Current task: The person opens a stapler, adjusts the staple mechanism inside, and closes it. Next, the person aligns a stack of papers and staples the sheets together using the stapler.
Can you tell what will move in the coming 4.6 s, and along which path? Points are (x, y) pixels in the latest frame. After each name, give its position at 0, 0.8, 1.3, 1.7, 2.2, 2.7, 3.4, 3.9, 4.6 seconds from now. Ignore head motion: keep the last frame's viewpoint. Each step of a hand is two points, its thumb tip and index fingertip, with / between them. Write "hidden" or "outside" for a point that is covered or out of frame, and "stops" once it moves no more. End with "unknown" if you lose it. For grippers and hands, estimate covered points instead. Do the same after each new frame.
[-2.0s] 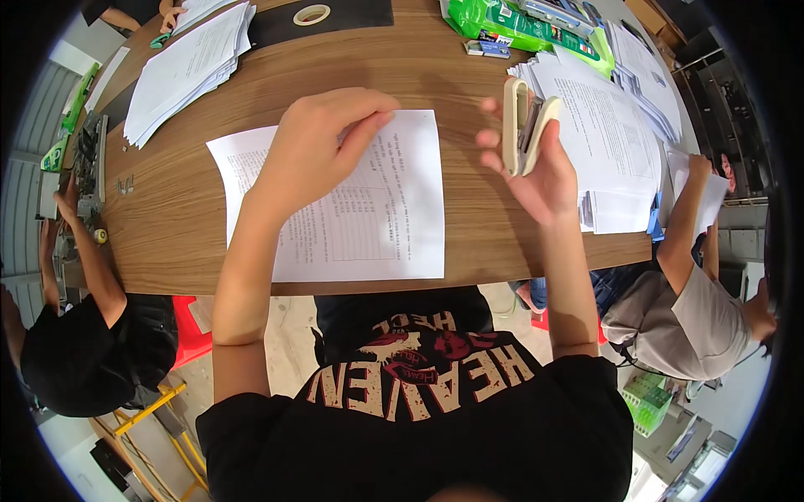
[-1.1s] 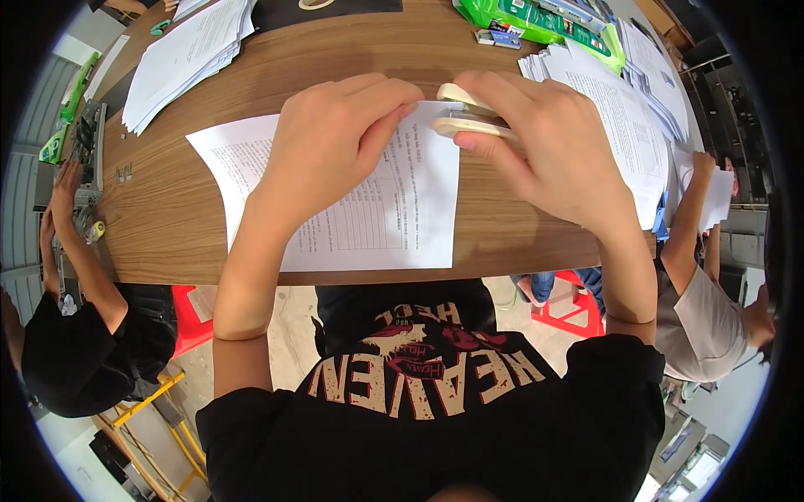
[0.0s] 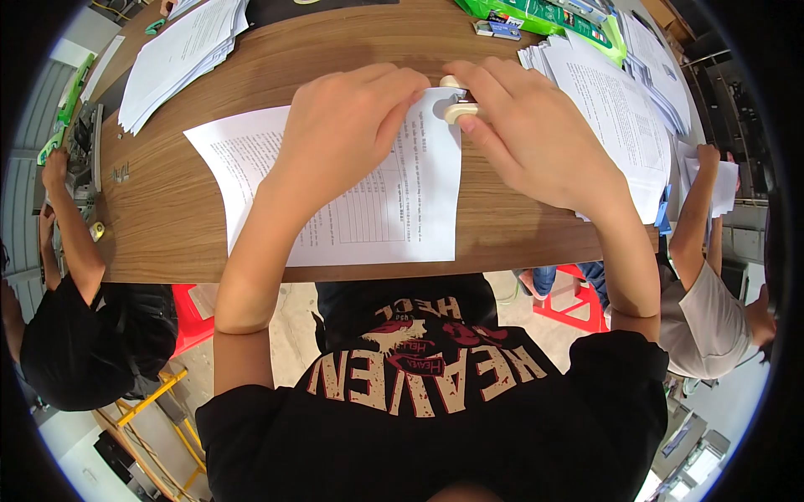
cream stapler: (465, 99) (468, 97) (475, 96) (472, 109) (452, 95) (427, 78) stops
thin set of printed sheets: (342, 191) (343, 191) (345, 191) (354, 210) (330, 180) (314, 170) stops
left hand: (411, 96)/(414, 90) (410, 98)/(416, 89) (407, 98)/(420, 87) (402, 118)/(422, 100) (398, 80)/(398, 81) (385, 84)/(384, 87) (394, 81)/(390, 82) (396, 84)/(391, 87) (398, 87)/(390, 91)
right hand: (467, 121)/(465, 77) (463, 115)/(463, 79) (462, 112)/(460, 71) (464, 129)/(464, 79) (442, 107)/(436, 81) (425, 86)/(422, 74) (420, 87)/(417, 72) (420, 88)/(419, 72) (412, 83)/(411, 70)

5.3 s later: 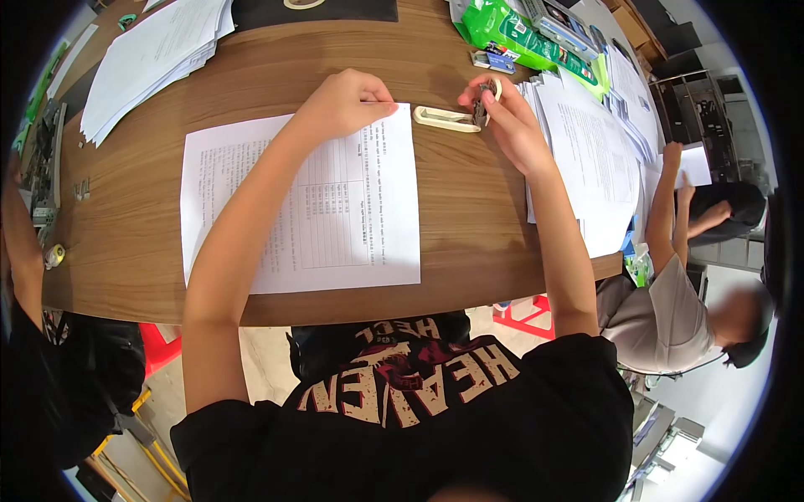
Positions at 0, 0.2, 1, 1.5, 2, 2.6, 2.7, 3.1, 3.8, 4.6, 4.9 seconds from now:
cream stapler: (467, 113) (467, 113) (482, 118) (520, 140) (482, 122) (498, 156) (499, 160) (535, 153) (549, 173) (529, 183) (507, 127)
right hand: (482, 93)/(470, 84) (478, 96)/(464, 86) (477, 117)/(486, 88) (549, 116)/(518, 101) (517, 128)/(508, 111) (499, 196)/(546, 151) (510, 198)/(545, 147) (587, 183)/(547, 114) (611, 183)/(537, 117) (583, 184)/(494, 133) (536, 120)/(497, 97)

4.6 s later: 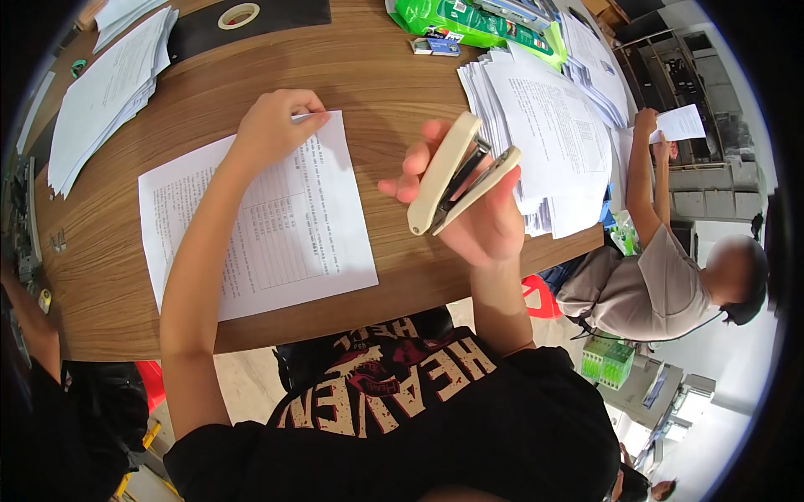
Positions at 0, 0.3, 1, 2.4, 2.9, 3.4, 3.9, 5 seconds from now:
cream stapler: (460, 176) (435, 116) (368, 103) (404, 91) (430, 93) (503, 81) (512, 93) (447, 113)
thin set of printed sheets: (259, 217) (258, 216) (257, 211) (263, 199) (266, 199) (269, 198) (271, 198) (254, 208)
left hand: (324, 117)/(316, 121) (325, 116)/(316, 120) (328, 106)/(318, 109) (326, 96)/(323, 92) (326, 96)/(321, 92) (324, 96)/(319, 92) (323, 95)/(316, 92) (311, 58)/(315, 37)
right hand: (524, 167)/(415, 126) (464, 102)/(423, 85) (365, 112)/(363, 82) (392, 115)/(384, 72) (406, 122)/(409, 68) (568, 81)/(508, 35) (567, 90)/(511, 56) (507, 90)/(442, 50)

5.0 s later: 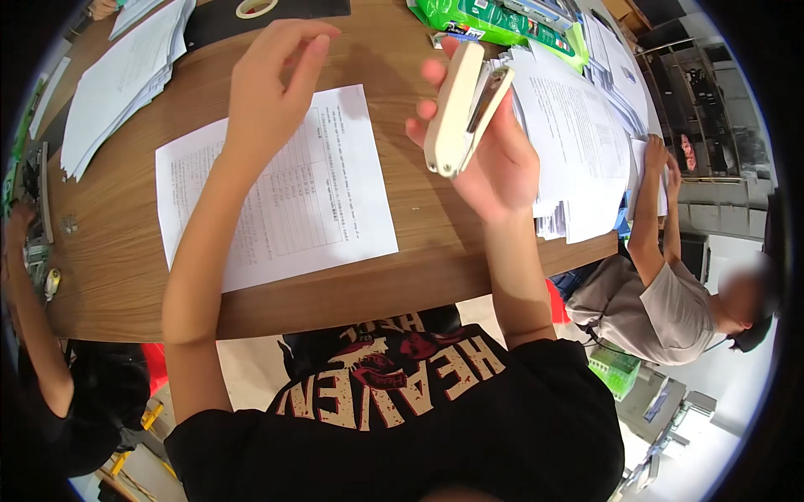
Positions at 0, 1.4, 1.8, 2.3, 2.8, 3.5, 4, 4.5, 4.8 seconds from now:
cream stapler: (465, 109) (301, 317) (355, 337) (397, 324) (306, 397) (274, 322) (273, 326) (271, 306) (266, 298)
left hand: (328, 48)/(332, 27) (208, 295)/(233, 189) (323, 322)/(322, 233) (398, 320)/(395, 282) (262, 461)/(177, 368) (154, 296)/(142, 221) (166, 350)/(136, 270) (181, 322)/(161, 245) (169, 282)/(153, 224)
right hand: (527, 88)/(461, 45) (415, 284)/(412, 244) (365, 340)/(352, 277) (414, 320)/(417, 305) (430, 320)/(426, 317) (395, 353)/(380, 321) (376, 343)/(377, 337) (369, 321)/(385, 327) (364, 333)/(367, 327)

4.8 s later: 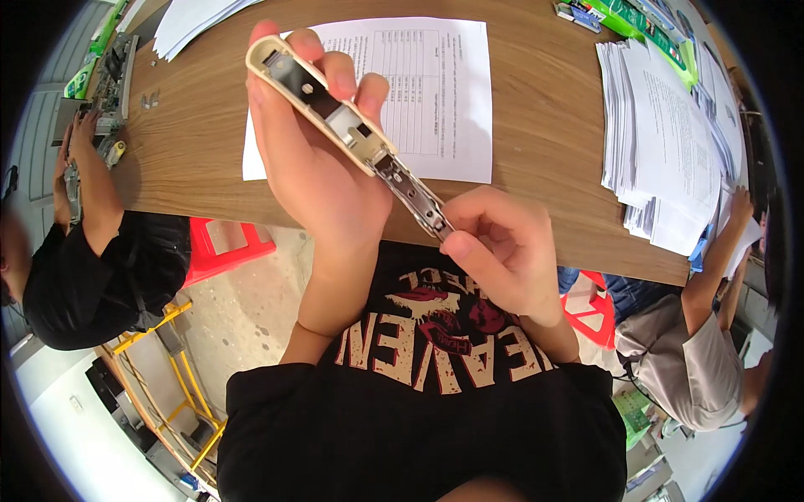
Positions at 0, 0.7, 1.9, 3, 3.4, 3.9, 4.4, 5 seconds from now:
cream stapler: (354, 141) (349, 144) (498, 156) (477, 172) (516, 180) (524, 199) (526, 185) (561, 133)
left hand: (259, 80)/(266, 28) (240, 101)/(253, 42) (477, 161)/(524, 188) (417, 120)/(457, 116) (489, 192)/(480, 141) (496, 212)/(482, 166) (499, 198)/(493, 165) (441, 50)/(446, 19)
right hand: (441, 235)/(446, 231) (448, 229)/(450, 236) (549, 125)/(528, 50) (455, 233)/(498, 143) (532, 227)/(553, 152) (560, 237)/(528, 117) (574, 213)/(496, 126) (530, 170)/(545, 109)

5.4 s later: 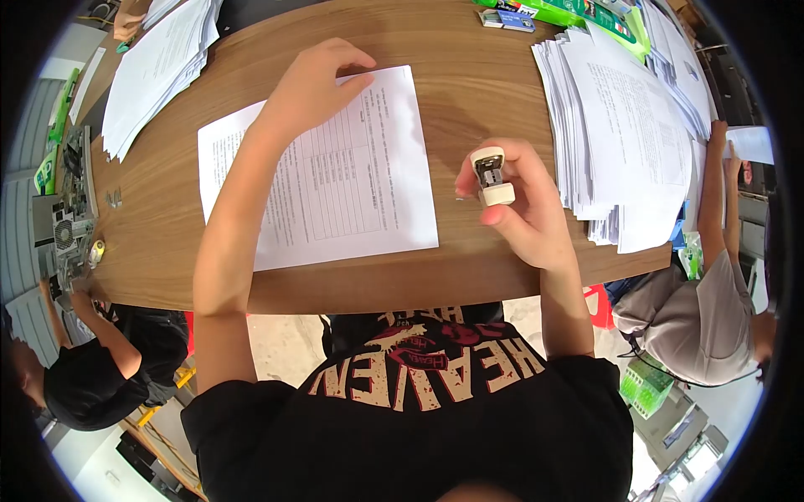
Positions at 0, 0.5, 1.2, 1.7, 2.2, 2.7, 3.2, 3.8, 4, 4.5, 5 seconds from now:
cream stapler: (492, 177) (494, 129) (440, 63) (449, 70) (444, 73) (457, 67) (425, 61) (414, 63) (418, 61) (455, 74) (496, 96)
thin set of printed sheets: (320, 169) (325, 179) (324, 179) (323, 175) (324, 179) (328, 173) (323, 172) (320, 173) (322, 172) (326, 169) (348, 183)
left hand: (370, 81)/(371, 62) (371, 92)/(373, 75) (378, 82)/(380, 74) (394, 56)/(392, 57) (394, 60)/(395, 62) (370, 63)/(372, 64) (363, 59)/(368, 52) (371, 63)/(376, 54) (373, 61)/(377, 55) (370, 58)/(369, 53) (390, 87)/(396, 72)
right hand: (480, 222)/(471, 153) (480, 146)/(478, 121) (403, 79)/(418, 60) (408, 61)/(420, 55) (406, 64)/(415, 60) (409, 64)/(426, 54) (419, 77)/(414, 43) (409, 81)/(414, 47) (416, 78)/(413, 45) (443, 95)/(441, 53) (439, 97)/(438, 85)

